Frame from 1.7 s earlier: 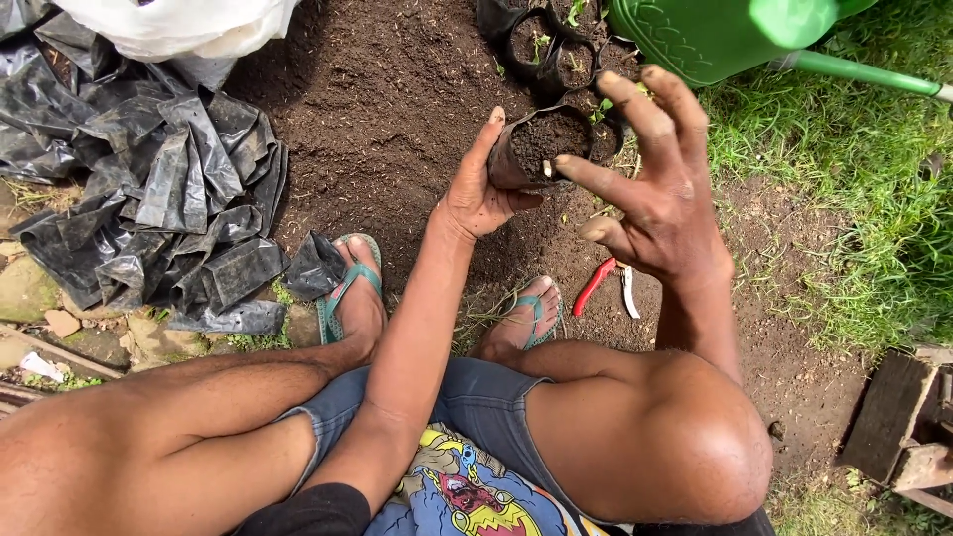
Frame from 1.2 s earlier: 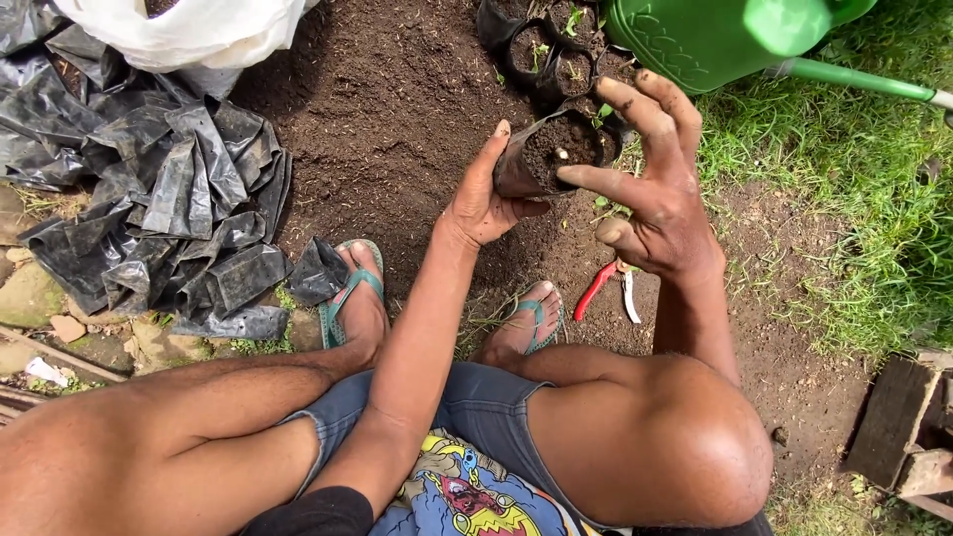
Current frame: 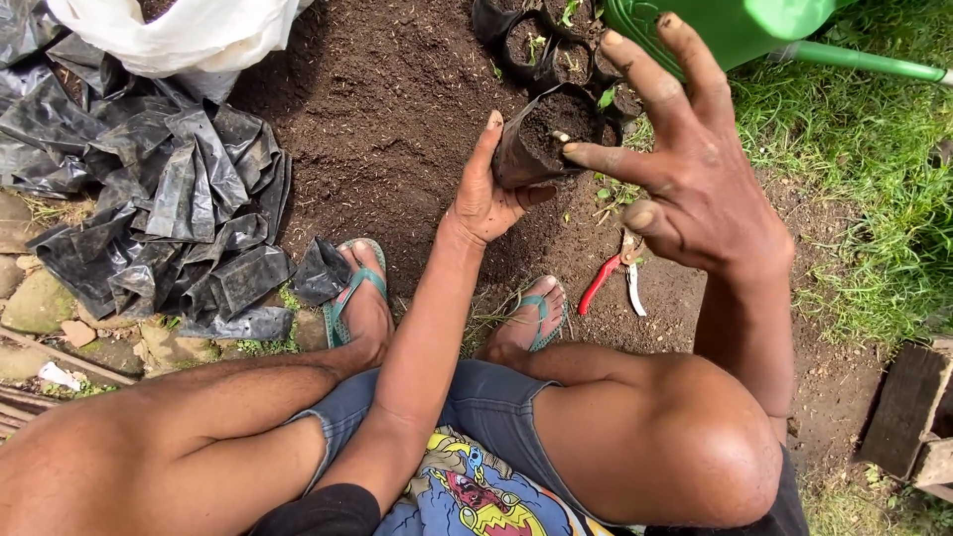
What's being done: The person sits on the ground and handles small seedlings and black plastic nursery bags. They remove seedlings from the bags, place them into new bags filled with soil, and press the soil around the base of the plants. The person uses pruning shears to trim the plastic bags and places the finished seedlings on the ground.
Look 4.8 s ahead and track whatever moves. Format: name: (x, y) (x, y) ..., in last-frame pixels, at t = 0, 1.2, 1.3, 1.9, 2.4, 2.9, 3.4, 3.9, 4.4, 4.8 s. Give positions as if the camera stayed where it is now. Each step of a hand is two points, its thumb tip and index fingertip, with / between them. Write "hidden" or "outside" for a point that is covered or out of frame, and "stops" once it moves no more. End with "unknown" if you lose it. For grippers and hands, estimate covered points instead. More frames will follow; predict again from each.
black nursery bag with soil and cutting: (548, 138) (550, 145) (548, 144) (553, 146) (556, 144) (553, 143) (553, 148) (563, 160) (563, 171) (563, 175)
left hand: (494, 119)/(544, 126) (509, 129)/(546, 135) (505, 129)/(545, 137) (505, 125)/(546, 131) (509, 124)/(553, 134) (503, 122)/(557, 141) (507, 132)/(544, 139) (525, 136)/(569, 155) (526, 137)/(575, 151) (530, 136)/(587, 161)
right hand: (631, 226)/(554, 154) (622, 223)/(560, 133) (627, 242)/(569, 133) (626, 236)/(553, 168) (602, 252)/(542, 162) (572, 249)/(537, 151) (617, 268)/(552, 175) (576, 293)/(580, 152) (593, 271)/(574, 146) (587, 269)/(554, 158)

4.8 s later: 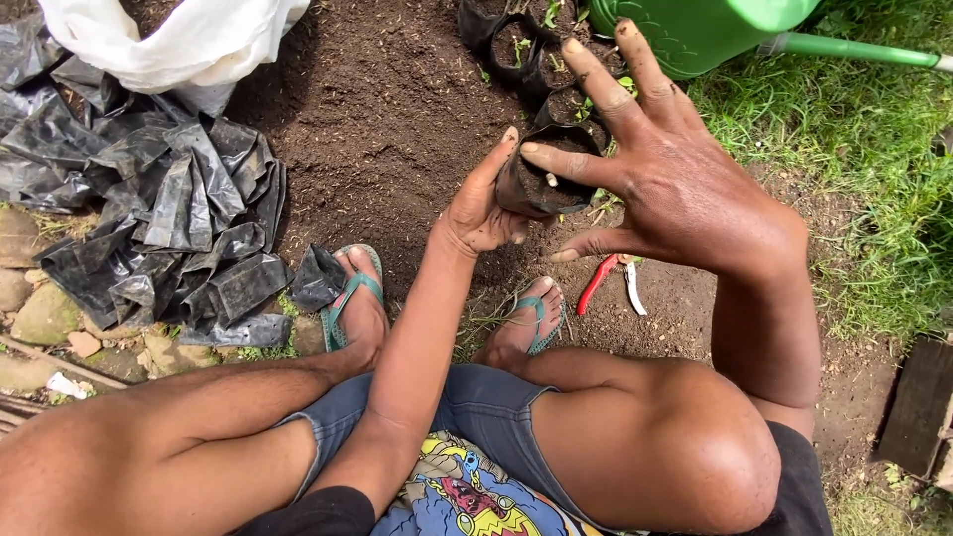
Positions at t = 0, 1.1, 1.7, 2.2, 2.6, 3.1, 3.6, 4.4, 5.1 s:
black nursery bag with soil and cutting: (546, 173) (551, 164) (547, 161) (545, 160) (545, 174) (546, 173) (540, 181) (548, 137) (545, 144)
left hand: (512, 136)/(570, 158) (506, 138)/(562, 173) (506, 136)/(557, 158) (503, 138)/(552, 162) (506, 146)/(554, 169) (508, 141)/(557, 163) (504, 138)/(560, 161) (487, 138)/(534, 128) (494, 131)/(539, 146)
right hand: (565, 262)/(526, 153) (583, 247)/(566, 177) (592, 250)/(584, 144) (571, 244)/(566, 133) (566, 246)/(545, 153) (560, 261)/(549, 197) (558, 247)/(536, 200) (538, 185)/(560, 179) (514, 220)/(539, 139)

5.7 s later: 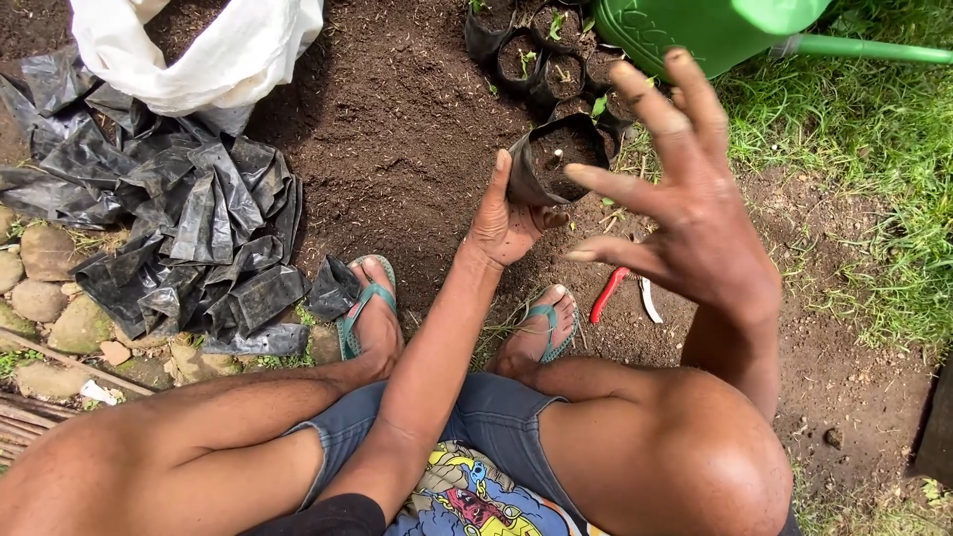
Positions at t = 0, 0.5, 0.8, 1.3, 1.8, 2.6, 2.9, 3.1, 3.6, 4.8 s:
black nursery bag with soil and cutting: (557, 161) (558, 163) (530, 157) (429, 126) (479, 138) (515, 145) (523, 148) (521, 150) (524, 146) (549, 225)
left hand: (503, 155)/(546, 157) (514, 150)/(561, 154) (484, 138)/(533, 141) (390, 131)/(463, 125) (429, 123)/(486, 132) (467, 128)/(510, 127) (473, 135)/(479, 116) (474, 134)/(489, 116) (474, 130)/(518, 127) (524, 195)/(539, 211)
right hand: (567, 259)/(558, 175) (560, 232)/(562, 135) (662, 170)/(638, 112) (447, 247)/(456, 213) (522, 197)/(518, 209) (533, 112)/(525, 101) (523, 116)/(512, 109) (515, 134)/(513, 128) (527, 142)/(509, 130) (511, 244)/(546, 212)

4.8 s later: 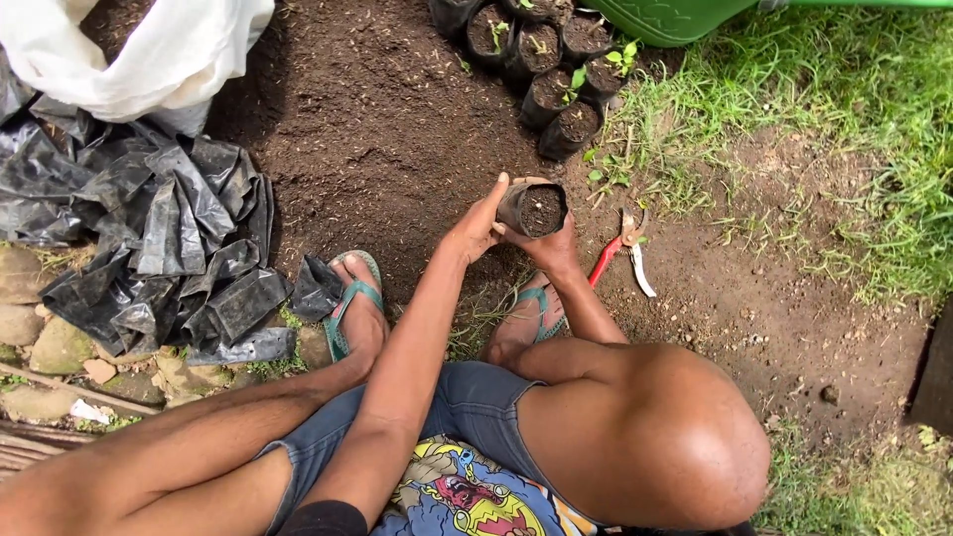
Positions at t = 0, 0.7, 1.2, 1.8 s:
black nursery bag with soil and cutting: (533, 208) (626, 170) (615, 151) (691, 69)
left hand: (504, 178)/(523, 193) (496, 178)/(501, 175) (489, 179)/(492, 175) (498, 178)/(504, 173)
right hand: (494, 231)/(528, 195) (572, 171)/(616, 144) (576, 161)/(621, 139) (643, 86)/(678, 60)

